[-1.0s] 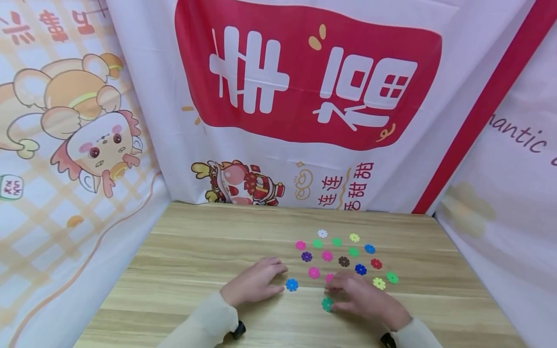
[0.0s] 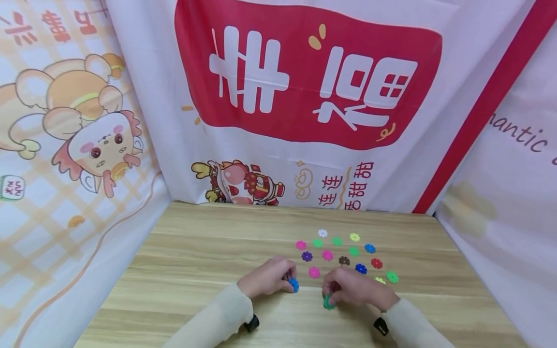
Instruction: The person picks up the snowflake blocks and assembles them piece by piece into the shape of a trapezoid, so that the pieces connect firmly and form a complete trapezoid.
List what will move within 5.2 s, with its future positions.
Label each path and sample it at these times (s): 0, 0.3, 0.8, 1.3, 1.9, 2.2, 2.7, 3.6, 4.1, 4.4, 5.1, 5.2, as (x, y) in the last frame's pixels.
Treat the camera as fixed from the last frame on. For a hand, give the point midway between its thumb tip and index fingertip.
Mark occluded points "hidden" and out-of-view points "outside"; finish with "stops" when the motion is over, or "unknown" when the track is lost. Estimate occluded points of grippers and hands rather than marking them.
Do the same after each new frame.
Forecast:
dark green snowflake block: (328, 302) (319, 285) (305, 272) (298, 271) (295, 272) (294, 272) (298, 275) (295, 278) (293, 277) stops
pink snowflake block: (314, 273) (314, 273) (314, 273) (314, 273) (314, 273) (314, 273) (314, 273) (314, 273) (312, 273) (314, 275) (306, 266) (304, 266)
left hand: (290, 286) (288, 283) (285, 277) (283, 276) (282, 274) (285, 274) (291, 270) (290, 277) (287, 277) (288, 277) (286, 273) (285, 273)
right hand: (322, 299) (315, 283) (302, 270) (296, 270) (292, 273) (292, 272) (297, 273) (310, 269) (305, 272) (308, 273) (303, 266) (301, 267)

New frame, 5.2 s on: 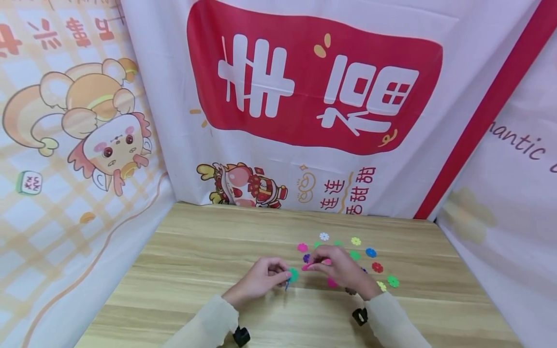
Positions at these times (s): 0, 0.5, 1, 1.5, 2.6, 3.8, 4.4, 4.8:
pink snowflake block: (306, 267) (301, 268) (299, 268) (301, 269) (296, 274) (295, 272) stops
pink snowflake block: (332, 283) (332, 283) (332, 283) (332, 283) (332, 282) (311, 269) (303, 269) (301, 269)
right hand: (303, 268) (298, 270) (295, 267) (298, 270) (324, 280) (308, 266) (300, 266) (299, 265)

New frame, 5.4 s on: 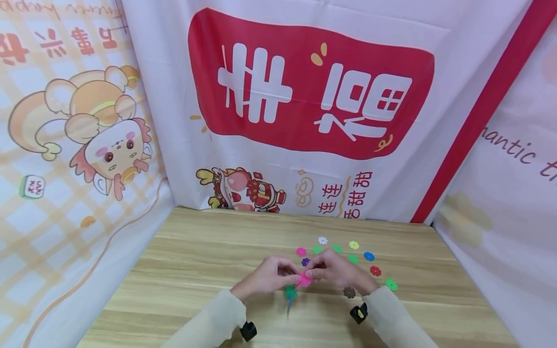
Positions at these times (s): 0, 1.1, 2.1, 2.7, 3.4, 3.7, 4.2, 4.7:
blue snowflake block: (289, 304) (288, 312) (288, 312) (286, 310) (286, 309) (287, 312) (299, 325) (300, 325)
dark green snowflake block: (291, 292) (285, 300) (285, 298) (284, 298) (284, 297) (284, 300) (292, 316) (292, 318)
pink snowflake block: (296, 285) (289, 290) (289, 289) (286, 288) (286, 288) (286, 291) (291, 305) (289, 307)
pink snowflake block: (305, 280) (294, 281) (293, 280) (291, 278) (290, 279) (289, 282) (289, 296) (287, 297)
purple snowflake block: (305, 261) (306, 261) (310, 264) (304, 273) (297, 275) (296, 276) (294, 280) (292, 284)
right hand: (301, 275) (301, 261) (307, 265) (302, 272) (296, 275) (295, 275) (291, 282) (300, 254)

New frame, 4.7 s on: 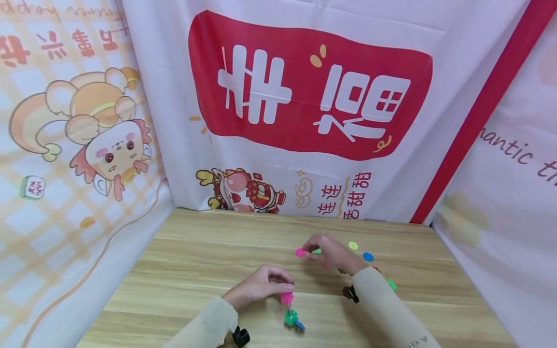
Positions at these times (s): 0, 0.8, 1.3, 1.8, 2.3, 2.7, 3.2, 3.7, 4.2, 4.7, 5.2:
blue snowflake block: (299, 326) (299, 324) (300, 321) (295, 319) (291, 318) (290, 317) (296, 315) (302, 322) stops
dark green snowflake block: (292, 318) (290, 316) (291, 314) (288, 311) (285, 310) (283, 310) (288, 310) (294, 315) stops
pink snowflake block: (300, 252) (302, 253) (305, 256) (301, 265) (294, 271) (293, 272) (293, 273) (296, 278) (290, 276) stops
right hand: (300, 254) (295, 253) (302, 254) (297, 263) (290, 269) (289, 268) (288, 271) (293, 272) (318, 241) stops

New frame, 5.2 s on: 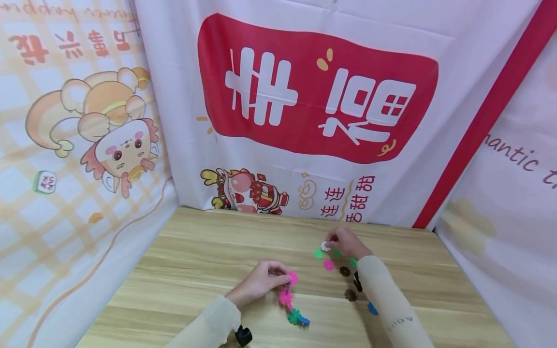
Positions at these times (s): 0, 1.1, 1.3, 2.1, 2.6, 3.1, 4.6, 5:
white snowflake block: (326, 246) (302, 273) (300, 273) (296, 273) (297, 274) hidden (292, 274) (292, 273)
light green snowflake block: (319, 254) (319, 254) (319, 254) (319, 254) (319, 254) (319, 254) (316, 261) (304, 265)
right hand: (322, 246) (300, 272) (298, 273) (296, 272) (296, 274) (294, 279) (312, 258) (301, 263)

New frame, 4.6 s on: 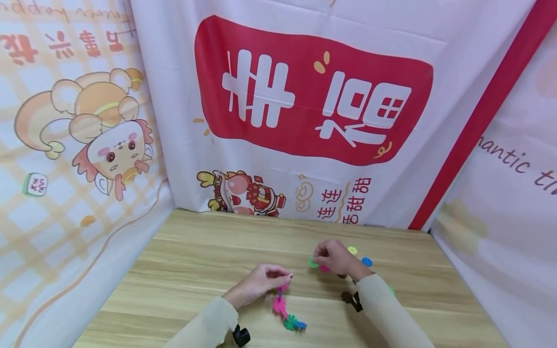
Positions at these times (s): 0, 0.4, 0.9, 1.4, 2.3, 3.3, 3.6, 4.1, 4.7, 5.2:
blue snowflake block: (300, 326) (300, 325) (300, 325) (308, 326) (310, 325) stops
dark green snowflake block: (291, 323) (291, 322) (290, 322) (299, 325) stops
pink snowflake block: (279, 305) (279, 304) (279, 305) (285, 310) (285, 312) stops
light green snowflake block: (313, 263) (302, 267) (296, 273) (295, 276) stops
pink snowflake block: (326, 269) (326, 269) (326, 269) (326, 269) (326, 269) (326, 269) (325, 267) (323, 264) (307, 266) (303, 269)
right hand: (309, 260) (299, 265) (293, 269) (289, 271) (289, 274) (320, 261) (319, 266) (317, 265) (302, 268) (297, 272)

